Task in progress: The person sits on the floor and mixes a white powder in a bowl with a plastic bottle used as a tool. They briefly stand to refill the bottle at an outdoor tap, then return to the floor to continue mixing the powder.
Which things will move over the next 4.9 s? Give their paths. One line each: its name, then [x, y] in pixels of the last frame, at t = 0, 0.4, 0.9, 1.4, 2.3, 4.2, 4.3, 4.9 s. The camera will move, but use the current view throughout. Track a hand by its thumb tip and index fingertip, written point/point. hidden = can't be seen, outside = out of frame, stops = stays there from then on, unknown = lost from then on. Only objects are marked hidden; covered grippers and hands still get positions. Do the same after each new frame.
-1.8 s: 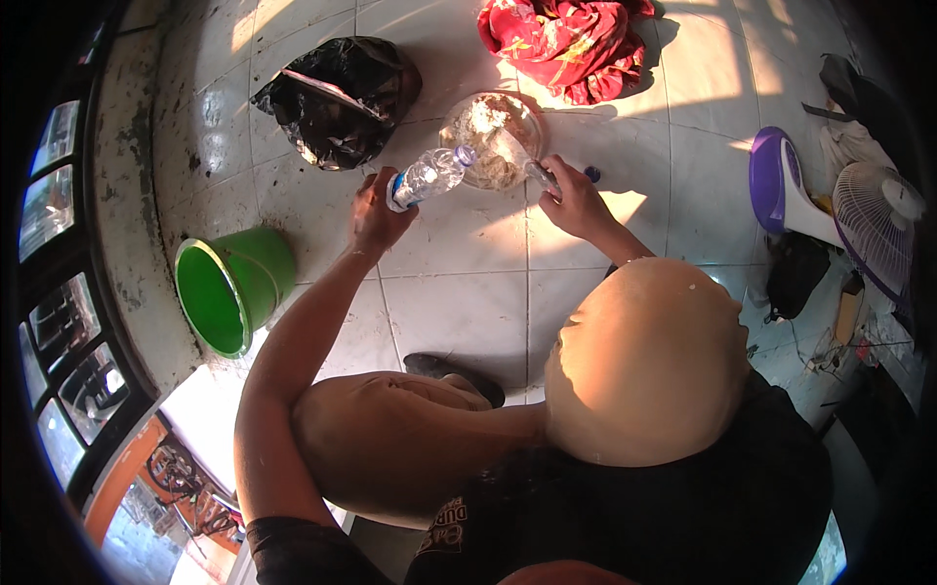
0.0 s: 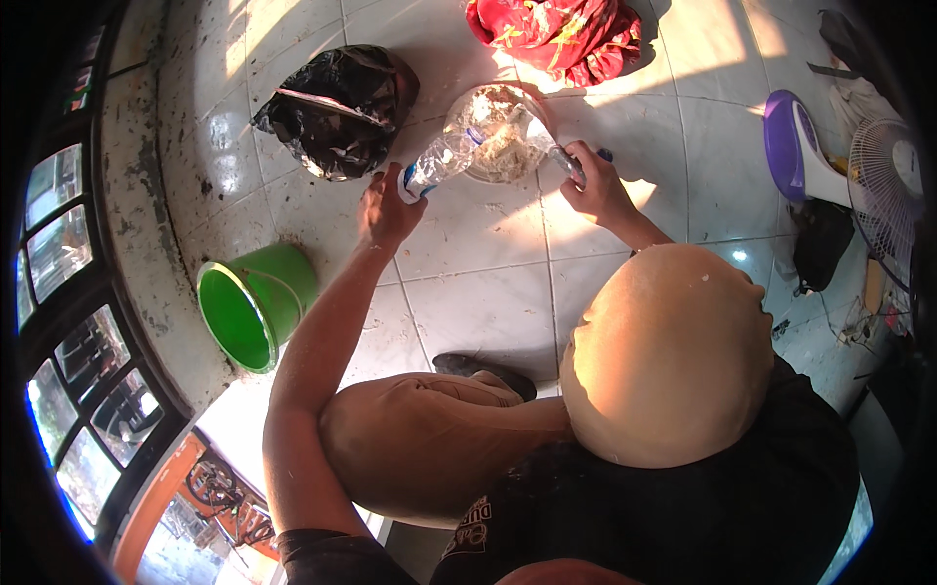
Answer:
clear plastic water bottle: [438, 162] [438, 159] [428, 160] [404, 171] [403, 190] stops
round bowl of white paste: [498, 133] [498, 133] [498, 133] [498, 133] [498, 133] [473, 133] [472, 133] [478, 124]
putty knife: [553, 149] [553, 146] [560, 152] [580, 179] [549, 142] hidden hidden [462, 98]
left hand: [420, 196]/[404, 171] [416, 194]/[401, 168] [415, 190]/[399, 169] [444, 180]/[422, 157] [485, 222]/[479, 237] [485, 164]/[499, 177] stops
right hand: [570, 177]/[566, 154] [571, 176]/[568, 153] [579, 180]/[576, 155] [596, 204]/[593, 177] [567, 159]/[563, 140] [471, 112]/[485, 110] [472, 119]/[488, 117] [483, 96]/[494, 92]

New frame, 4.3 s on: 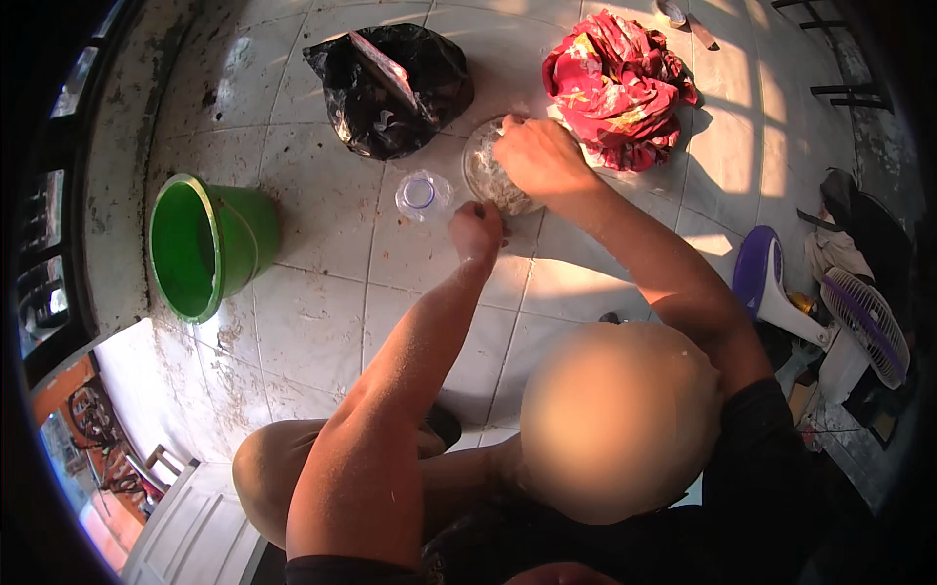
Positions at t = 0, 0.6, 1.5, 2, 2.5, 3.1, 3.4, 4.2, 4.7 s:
round bowl of white paste: [502, 167] [508, 161] [516, 163] [530, 163] stops
putty knife: hidden [512, 131] [593, 164] [586, 235] [579, 210] [595, 160] [596, 168] [597, 189] [584, 179]
left hand: [491, 200]/[496, 217] [486, 196]/[494, 211] [504, 202]/[511, 215] [510, 202]/[519, 220] [519, 204]/[523, 220] stops
right hand: [509, 154]/[523, 158] [533, 138]/[542, 139] [609, 177]/[605, 155] [598, 255]/[599, 237] [590, 233]/[590, 213] [612, 164]/[608, 152] [568, 131]/[565, 126] [613, 207]/[612, 185] [606, 194]/[597, 177]

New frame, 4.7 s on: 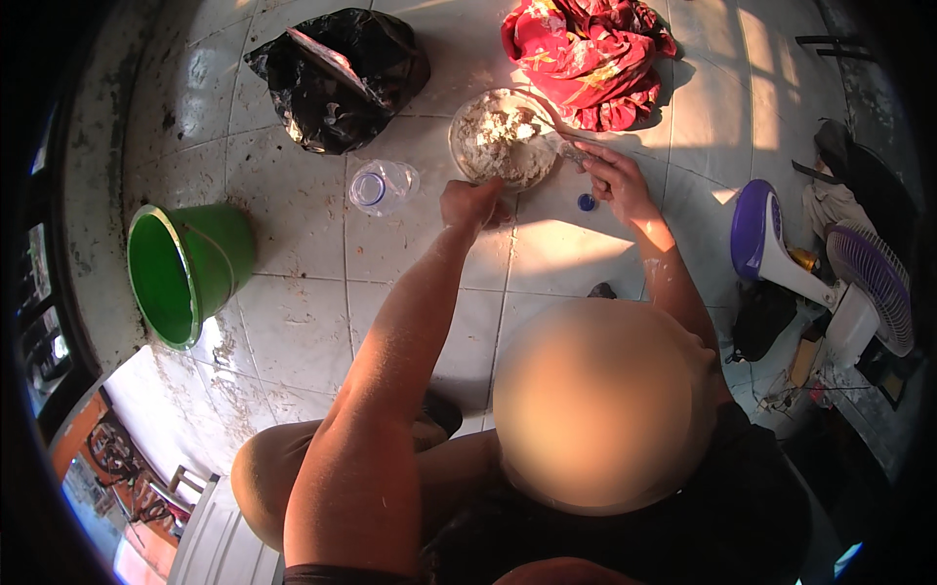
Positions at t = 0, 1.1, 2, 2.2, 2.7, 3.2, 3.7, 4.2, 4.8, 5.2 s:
round bowl of white paste: [504, 140] [507, 140] [506, 141] [505, 141] [505, 140] [513, 144] [510, 145] [516, 153] stops
putty knife: [564, 149] [567, 173] [543, 184] [535, 173] [527, 149] [560, 164] [577, 196] [586, 207] [562, 224] [536, 214]
left hand: [499, 181]/[497, 203] [496, 182]/[502, 205] [494, 182]/[497, 205] [495, 183]/[498, 206] [495, 181]/[498, 205] [493, 180]/[496, 203] [465, 166]/[457, 168] [477, 186]/[470, 188] [486, 196]/[485, 196] [489, 195]/[489, 199]
right hand: [588, 163]/[577, 145] [589, 203]/[582, 183] [559, 215]/[556, 193] [548, 200]/[545, 177] [556, 199]/[541, 156] [586, 196]/[572, 161] [591, 223]/[588, 202] [605, 224]/[600, 208] [580, 252]/[575, 231] [548, 236]/[545, 216]

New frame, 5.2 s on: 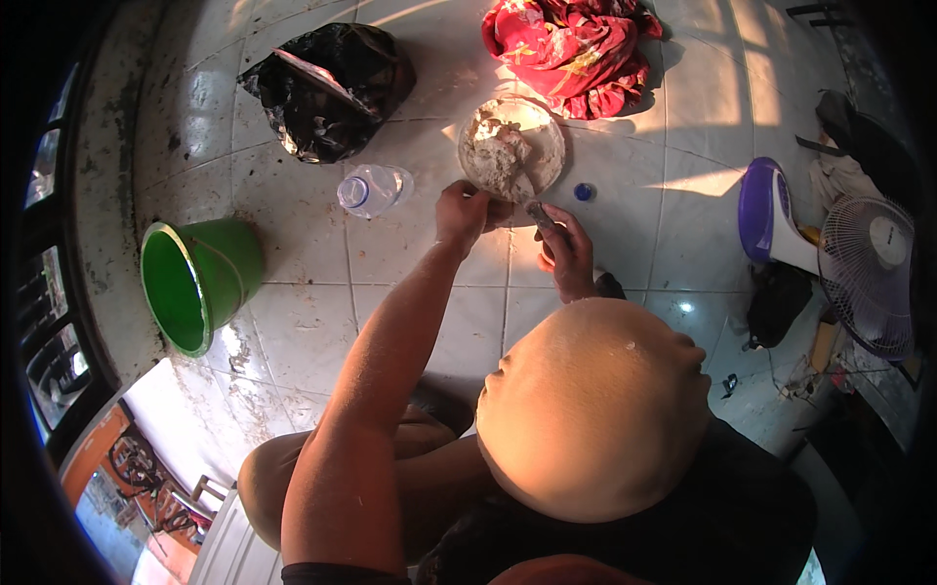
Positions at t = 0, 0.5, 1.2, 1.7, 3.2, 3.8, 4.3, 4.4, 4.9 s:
round bowl of white paste: [511, 149] [513, 149] [504, 152] [507, 183] [513, 181] [509, 182] [512, 189] [511, 187] [508, 164]
putty knife: [533, 208] [546, 190] [580, 180] [586, 191] [594, 202] [557, 151] [554, 210] [557, 209] [557, 182]
left hand: [486, 193]/[487, 196] [487, 189]/[486, 197] [461, 180]/[448, 175] [452, 184]/[451, 173] [479, 182]/[485, 166] [449, 176]/[457, 157] [454, 178]/[450, 163] [456, 176]/[451, 162] [445, 158]/[464, 154]
right hand: [546, 229]/[542, 208] [578, 193]/[554, 204] [602, 202]/[595, 176] [604, 216]/[596, 186] [611, 228]/[604, 199] [580, 163]/[558, 149] [566, 239]/[568, 210] [569, 240]/[570, 209] [575, 220]/[571, 183]

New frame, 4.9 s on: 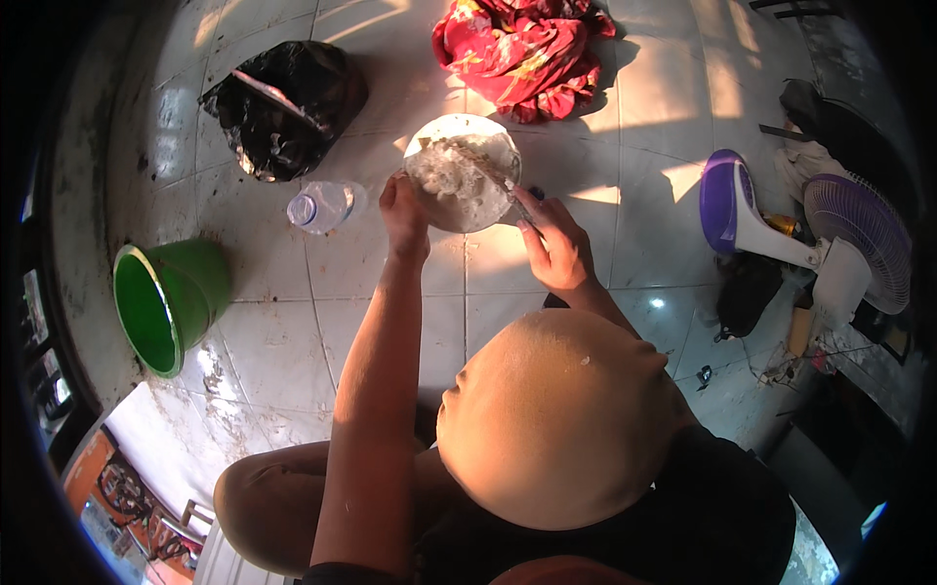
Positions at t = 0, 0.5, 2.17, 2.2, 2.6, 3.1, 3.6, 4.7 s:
round bowl of white paste: [461, 173] [443, 79] [423, 61] [425, 58] [325, 34] [301, 17] [362, 20] [407, 53]
putty knife: [507, 187] [523, 122] [556, 101] [536, 98] [580, 61] [445, 77] [515, 149] [526, 94]
red patterned cloth: [520, 54] [520, 54] [520, 54] [520, 54] [520, 54] [472, 70] [450, 168] [474, 181]
left hand: [398, 170]/[418, 165] [348, 92]/[371, 77] [330, 81]/[352, 69] [332, 80]/[354, 68] [224, 80]/[251, 63] [194, 84]/[221, 44] [246, 62]/[274, 36] [321, 84]/[371, 76]
right hand: [527, 224]/[520, 187] [552, 180]/[526, 140] [576, 144]/[549, 127] [562, 129]/[537, 114] [559, 96]/[569, 83] [450, 104]/[464, 91] [494, 176]/[501, 162] [539, 114]/[535, 87]

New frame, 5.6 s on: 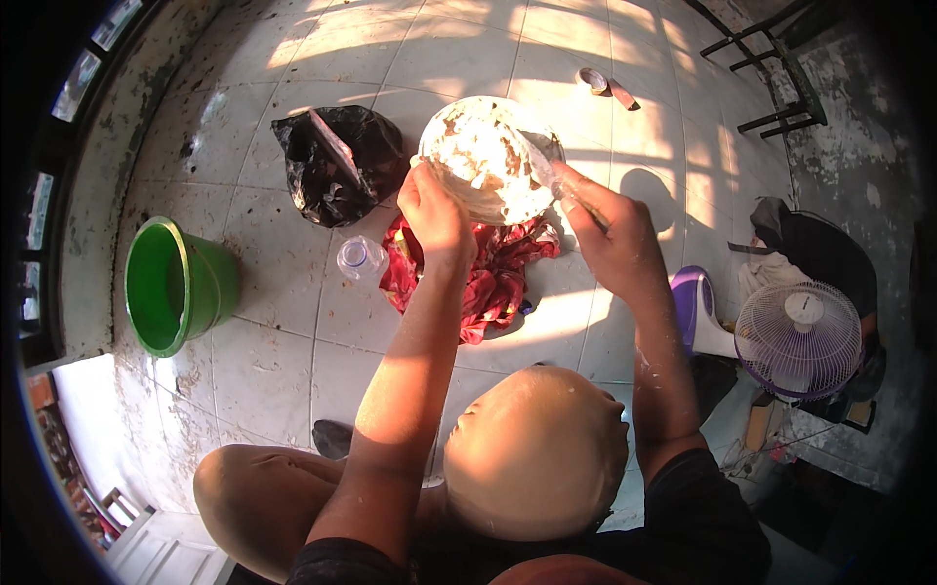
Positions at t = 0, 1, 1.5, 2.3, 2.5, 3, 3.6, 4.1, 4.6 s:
round bowl of white paste: [490, 159] [440, 125] [429, 123] [511, 135] [499, 140] [506, 138] [494, 122] [476, 118] [489, 119]
putty knife: [552, 178] [498, 152] [512, 150] [557, 145] [541, 136] [553, 130] [547, 208] [578, 241] [551, 203]
left hand: [419, 161]/[447, 152] [392, 130]/[389, 124] [394, 137]/[395, 131] [425, 122]/[461, 117] [412, 125]/[451, 116] [424, 121]/[462, 120] [404, 112]/[441, 100] [392, 116]/[420, 110] [397, 115]/[424, 105]
right hand: [571, 205]/[554, 164] [504, 219]/[509, 164] [510, 226]/[535, 161] [600, 170]/[569, 133] [592, 167]/[560, 133] [609, 164]/[570, 118] [569, 262]/[547, 220] [612, 292]/[587, 257] [557, 226]/[548, 224]

